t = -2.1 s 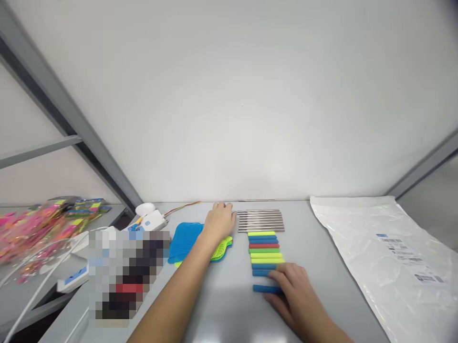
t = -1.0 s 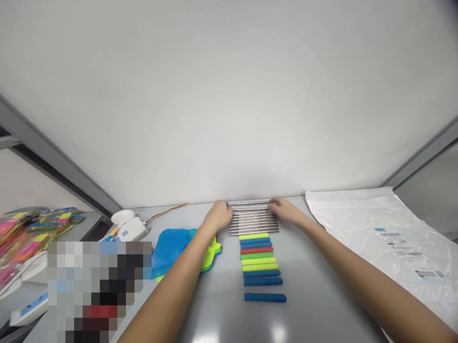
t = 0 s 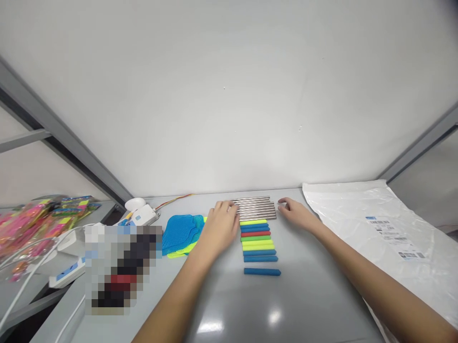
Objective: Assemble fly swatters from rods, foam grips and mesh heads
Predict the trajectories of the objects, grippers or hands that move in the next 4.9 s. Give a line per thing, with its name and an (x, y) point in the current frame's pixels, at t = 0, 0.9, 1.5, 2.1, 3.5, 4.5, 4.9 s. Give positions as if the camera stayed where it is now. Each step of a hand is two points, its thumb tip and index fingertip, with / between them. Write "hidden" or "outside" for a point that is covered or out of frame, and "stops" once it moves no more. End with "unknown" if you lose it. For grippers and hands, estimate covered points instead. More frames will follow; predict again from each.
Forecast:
telescopic metal rod: (251, 197) (251, 197) (251, 197) (251, 197) (252, 195) (333, 296) (326, 301)
left hand: (239, 216)/(241, 210) (256, 266)/(251, 258) (242, 299)/(240, 277) (248, 302)/(234, 262) (258, 290)/(246, 283) (251, 285)/(243, 275) (247, 279)/(239, 274)
right hand: (280, 205)/(279, 203) (278, 269)/(282, 265) (286, 273)/(292, 251) (289, 283)/(296, 252) (231, 201)/(233, 203) (274, 282)/(274, 270) (271, 278)/(270, 273)

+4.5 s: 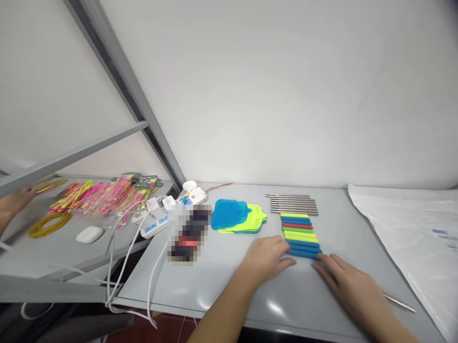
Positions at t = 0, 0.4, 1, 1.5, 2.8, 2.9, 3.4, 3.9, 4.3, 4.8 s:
blue foam grip: (303, 254) (302, 256) (228, 261) (242, 262) (236, 260) (236, 260) (238, 260) (235, 263) hidden hidden
telescopic metal rod: (384, 295) (376, 298) (272, 255) (231, 242) (235, 250) (234, 251) (235, 252) hidden hidden hidden
left hand: (297, 265)/(288, 256) (294, 258)/(286, 253) (234, 252)/(242, 256) (244, 257)/(247, 264) (244, 248)/(247, 256) (244, 249)/(247, 256) (247, 250)/(250, 257) (243, 252)/(252, 250) stops
right hand: (318, 268)/(317, 259) (316, 263)/(313, 260) (252, 253)/(253, 254) (237, 196)/(232, 222) (231, 206)/(235, 231) (231, 205)/(234, 231) (225, 213)/(230, 235) (219, 225)/(227, 246) (217, 232)/(225, 253) (216, 236)/(225, 255)

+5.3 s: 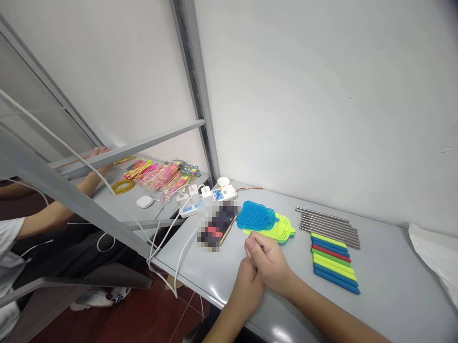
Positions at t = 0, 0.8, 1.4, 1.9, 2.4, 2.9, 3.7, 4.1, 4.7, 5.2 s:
blue foam grip: hidden (277, 252) (272, 259) (264, 263) (260, 267) (246, 250) (260, 273) (262, 280) (264, 292) (267, 305)
telescopic metal rod: hidden hidden hidden hidden hidden (243, 230) (259, 237) (279, 240) (280, 244) (277, 246)
blue mesh swatter head: (256, 216) (256, 216) (256, 216) (256, 216) (256, 216) (256, 216) (272, 187) (295, 196) (301, 196) (289, 201)
left hand: (266, 262)/(272, 256) (270, 268)/(264, 281) (276, 262)/(281, 263) (268, 261)/(279, 258) (269, 263)/(279, 257) (254, 245)/(256, 239) (263, 246)/(272, 260) (280, 250)/(288, 256) (280, 251)/(289, 258) (276, 249)/(281, 272)
right hand: (247, 240)/(252, 260) (307, 190)/(305, 204) (272, 214)/(273, 236) (259, 228)/(264, 250) (256, 237)/(264, 255) (260, 197)/(253, 199) (278, 185)/(275, 185) (308, 204)/(303, 206) (313, 206)/(309, 196) (300, 207)/(291, 203)

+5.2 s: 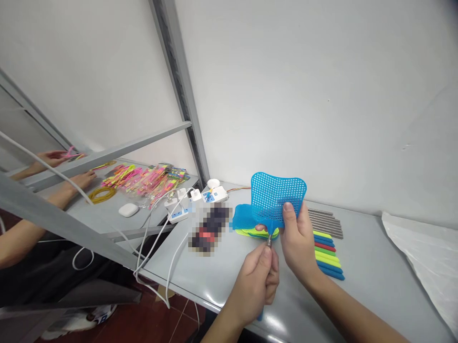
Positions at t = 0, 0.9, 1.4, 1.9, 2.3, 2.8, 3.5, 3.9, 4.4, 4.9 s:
blue foam grip: (261, 303) (274, 287) (279, 280) (291, 280) (267, 273) (267, 266) (270, 270) (279, 272) (313, 274) (289, 265)
telescopic metal rod: (269, 244) (265, 244) (272, 240) (279, 242) (299, 277) (304, 282) (300, 283) (308, 276) (323, 258) (295, 244)
blue mesh swatter head: (278, 200) (278, 200) (265, 203) (265, 208) (352, 289) (348, 306) (350, 319) (361, 285) (346, 225) (306, 210)
telescopic metal rod: hidden hidden (309, 206) (310, 204) (342, 184) (339, 253) (332, 261) (421, 251) (439, 289) (389, 286)
blue foam grip: (330, 273) (330, 273) (330, 273) (330, 273) (330, 273) hidden hidden (399, 238) (405, 268) (365, 272)
left hand: (268, 247)/(274, 269) (267, 248)/(270, 270) (279, 243)/(281, 253) (286, 242)/(289, 257) (305, 282)/(303, 287) (299, 282)/(304, 281) (288, 282)/(290, 277) (289, 276)/(291, 279) (325, 270)/(325, 266) (301, 258)/(295, 252)
right hand: (288, 205)/(280, 201) (283, 212)/(277, 208) (318, 204)/(314, 207) (302, 202)/(303, 204) (342, 184)/(336, 181) (320, 256)/(325, 257) (320, 260)/(316, 260) (391, 247)/(394, 237) (394, 272)/(394, 267) (362, 280)/(356, 274)

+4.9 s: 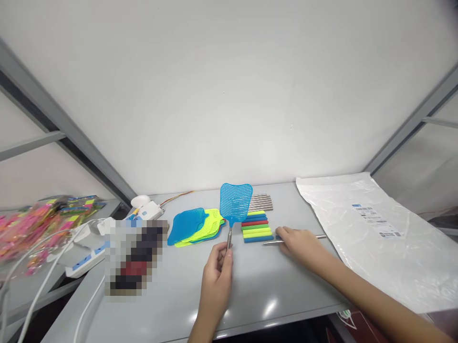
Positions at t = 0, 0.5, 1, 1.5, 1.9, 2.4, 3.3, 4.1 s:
blue foam grip: (225, 262) (225, 265) (227, 267) hidden hidden hidden (198, 258) (185, 244)
telescopic metal rod: (229, 239) (228, 243) (235, 242) (272, 220) (259, 228) (267, 230) (294, 212) (281, 220)
blue mesh swatter head: (235, 202) (236, 205) (245, 203) (305, 147) (314, 155) (337, 154) (409, 157) (384, 196)
telescopic metal rod: (295, 240) (291, 224) (296, 227) stops
blue foam grip: (281, 237) (283, 247) stops
left hand: (232, 250)/(231, 246) (230, 255)/(230, 248) (237, 252)/(238, 248) (245, 271)/(251, 283) (228, 274)/(228, 289) (220, 283)/(218, 303) (203, 260)/(202, 264) (157, 237)/(166, 250)
right hand: (285, 242)/(282, 239) (286, 222)/(283, 224) (272, 224)/(270, 226) (296, 152)/(294, 164) (285, 186)/(279, 198) (289, 202)/(283, 217) (301, 199)/(301, 210) (274, 209)/(272, 213)

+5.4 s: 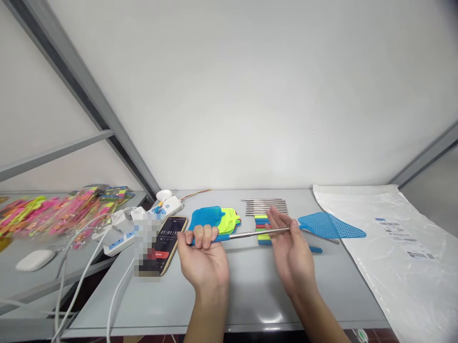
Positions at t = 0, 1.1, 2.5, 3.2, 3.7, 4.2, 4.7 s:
blue foam grip: (210, 239) (209, 232) hidden hidden (327, 242) stops
telescopic metal rod: (263, 232) (243, 237) (328, 217) (315, 219) stops
blue mesh swatter head: (331, 226) (295, 247) (306, 193) (304, 198) stops
telescopic metal rod: (317, 233) (317, 233) (317, 233) (327, 259) (316, 259) (324, 265) (290, 266)
blue foam grip: (310, 249) (310, 249) hidden hidden (310, 255) (319, 263) (281, 267)
left hand: (185, 230)/(190, 245) (182, 215)/(193, 229) (333, 256)/(328, 238) (326, 262)/(316, 254) (283, 248)/(282, 226) (283, 251)/(281, 226) (284, 255)/(286, 252)
right hand: (294, 219)/(280, 213) (274, 245)/(270, 243) (333, 218)/(332, 221) (319, 232)/(316, 229) (310, 261)/(315, 264) (315, 265)/(323, 272) (277, 259)/(284, 261)

